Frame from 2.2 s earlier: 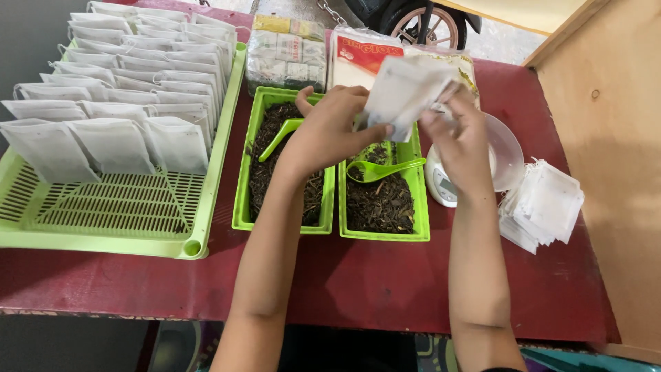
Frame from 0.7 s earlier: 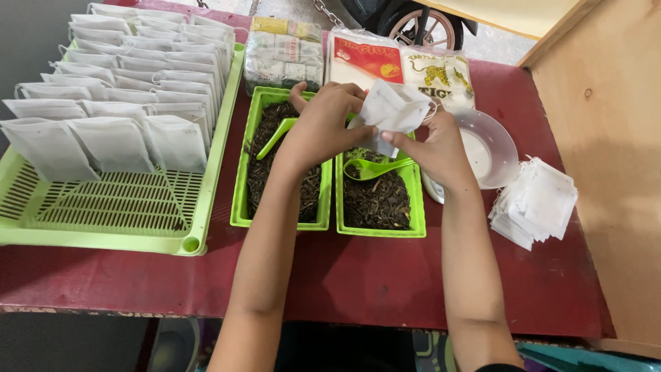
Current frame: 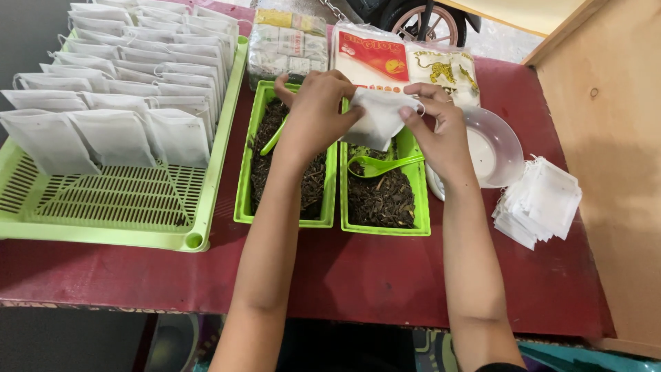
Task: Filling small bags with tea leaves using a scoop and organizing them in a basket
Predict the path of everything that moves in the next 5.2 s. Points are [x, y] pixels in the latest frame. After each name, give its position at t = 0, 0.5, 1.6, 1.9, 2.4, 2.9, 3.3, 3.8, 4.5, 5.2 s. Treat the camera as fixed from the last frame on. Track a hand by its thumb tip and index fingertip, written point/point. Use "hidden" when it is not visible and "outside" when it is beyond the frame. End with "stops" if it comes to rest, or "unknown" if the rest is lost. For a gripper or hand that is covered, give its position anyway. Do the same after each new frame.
white drawstring tea bag: [380, 117] [373, 115] [480, 99] [498, 112] [489, 117] [491, 116] [491, 116] [492, 116] [495, 122] [433, 90]
left hand: [357, 113]/[357, 109] [355, 106]/[353, 106] [462, 82]/[459, 83] [478, 96]/[476, 98] [472, 103]/[475, 88] [470, 87]/[460, 94] [475, 96]/[464, 94] [482, 112]/[469, 101] [480, 108]/[481, 103] [410, 80]/[407, 76]
right hand: [399, 109]/[397, 107] [401, 103]/[401, 109] [513, 95]/[517, 93] [528, 111]/[530, 109] [530, 125]/[533, 116] [546, 138]/[539, 135] [533, 133]/[529, 130] [512, 123]/[511, 120] [519, 128]/[521, 129] [460, 97]/[463, 96]

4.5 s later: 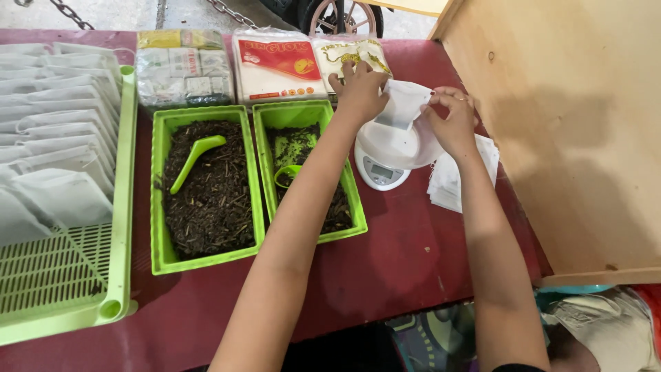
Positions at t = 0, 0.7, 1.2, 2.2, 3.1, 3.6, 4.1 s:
white drawstring tea bag: [403, 104] [328, 89] [141, 116] [66, 211] stops
left hand: [385, 94]/[386, 88] [303, 83]/[300, 79] [98, 120]/[92, 116] outside/[1, 201] [201, 124]/[210, 120] [368, 120]/[368, 116] [455, 145]/[456, 139]
right hand: [424, 106]/[427, 106] [352, 92]/[355, 90] [165, 125]/[173, 124] [77, 203]/[83, 197] [232, 121]/[232, 120] [395, 106]/[395, 100] [474, 141]/[475, 136]

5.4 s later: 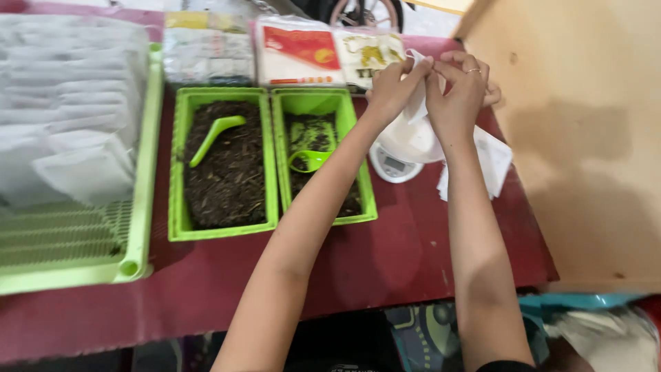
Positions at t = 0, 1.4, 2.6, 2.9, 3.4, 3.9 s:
white drawstring tea bag: [416, 88] [301, 102] [288, 119] [284, 109] [283, 114] [273, 105]
left hand: [429, 58]/[421, 85] [275, 99]/[265, 79] [280, 103]/[278, 105] [262, 94]/[257, 97] [296, 103]/[263, 93] [264, 84]/[257, 81]
right hand: [434, 71]/[425, 72] [314, 89]/[327, 88] [295, 95]/[295, 90] [307, 81]/[313, 79] [307, 86]/[301, 80] [283, 100]/[290, 70]

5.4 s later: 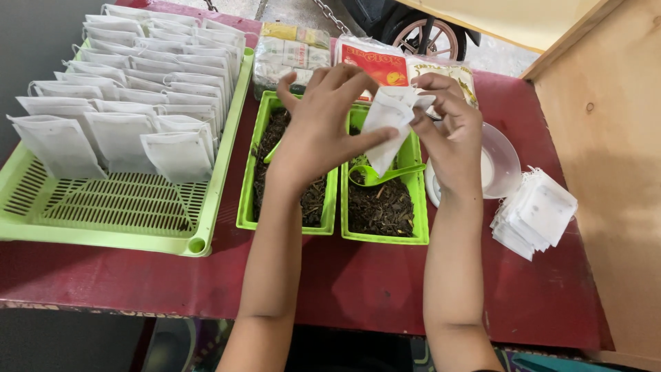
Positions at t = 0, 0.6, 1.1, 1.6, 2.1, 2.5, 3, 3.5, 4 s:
white drawstring tea bag: [390, 124] [408, 113] [376, 118] [347, 126] stops
green plastic scoop: [381, 175] [381, 175] [381, 175] [381, 175] [397, 166] [392, 189] [408, 183] [396, 195] [405, 206]
left hand: [397, 135]/[376, 99] [387, 166]/[380, 87] [356, 145]/[366, 109] [323, 147]/[325, 122] [328, 145]/[326, 123] [328, 146]/[323, 129] [334, 144]/[326, 135] [330, 148]/[324, 129] [326, 146]/[320, 131]
right hand: [411, 110]/[410, 105] [432, 119]/[428, 92] [402, 116]/[400, 100] [400, 173]/[403, 168] [412, 154]/[417, 151] [398, 182]/[401, 180] [427, 175]/[426, 174] [400, 183]/[405, 179] [417, 196]/[419, 193]

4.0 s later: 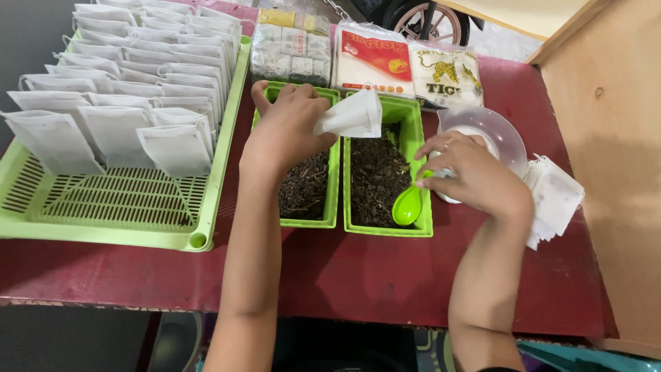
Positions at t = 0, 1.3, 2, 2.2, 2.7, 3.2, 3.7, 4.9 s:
white drawstring tea bag: [351, 115] [354, 118] [350, 114] [351, 116] [354, 116] [357, 116] [359, 118] [360, 126]
green plastic scoop: [411, 198] [371, 194] [390, 185] [386, 194] [392, 125] [386, 127] [380, 139] [420, 137]
left hand: [329, 138]/[322, 122] [334, 141]/[326, 124] [330, 139]/[322, 124] [331, 138]/[323, 124] [335, 139]/[324, 124] [341, 138]/[328, 124] [343, 141]/[330, 124] [346, 149]/[331, 132]
right hand: [422, 187]/[424, 185] [376, 180]/[376, 178] [406, 173]/[404, 175] [395, 180]/[391, 180] [410, 127]/[412, 124] [400, 125]/[408, 121] [392, 131]/[400, 134] [444, 123]/[450, 126]

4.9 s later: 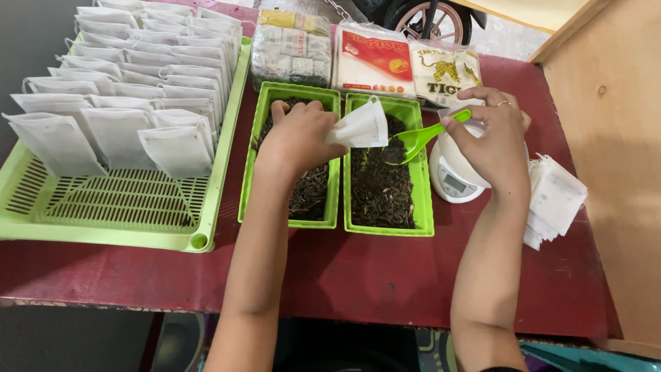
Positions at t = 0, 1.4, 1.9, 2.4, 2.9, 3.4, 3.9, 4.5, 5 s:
white drawstring tea bag: [359, 126] [360, 123] [345, 116] [347, 116] [347, 117] [357, 124] [370, 125] [352, 117] [364, 108]
green plastic scoop: [418, 137] [408, 104] [395, 136] [383, 176] [402, 151] [439, 105] [414, 108] [384, 148] [383, 175]
left hand: [345, 150]/[330, 133] [354, 153]/[343, 140] [342, 144]/[323, 130] [344, 146]/[324, 131] [342, 145]/[323, 129] [344, 153]/[332, 136] [361, 158]/[347, 138] [342, 146]/[327, 132] [351, 138]/[341, 106]
right hand: [444, 123]/[449, 126] [446, 124]/[445, 111] [410, 127]/[413, 126] [390, 161]/[394, 162] [424, 136]/[426, 136] [484, 93]/[482, 104] [448, 114]/[446, 104] [399, 130]/[411, 137] [411, 155]/[412, 144]

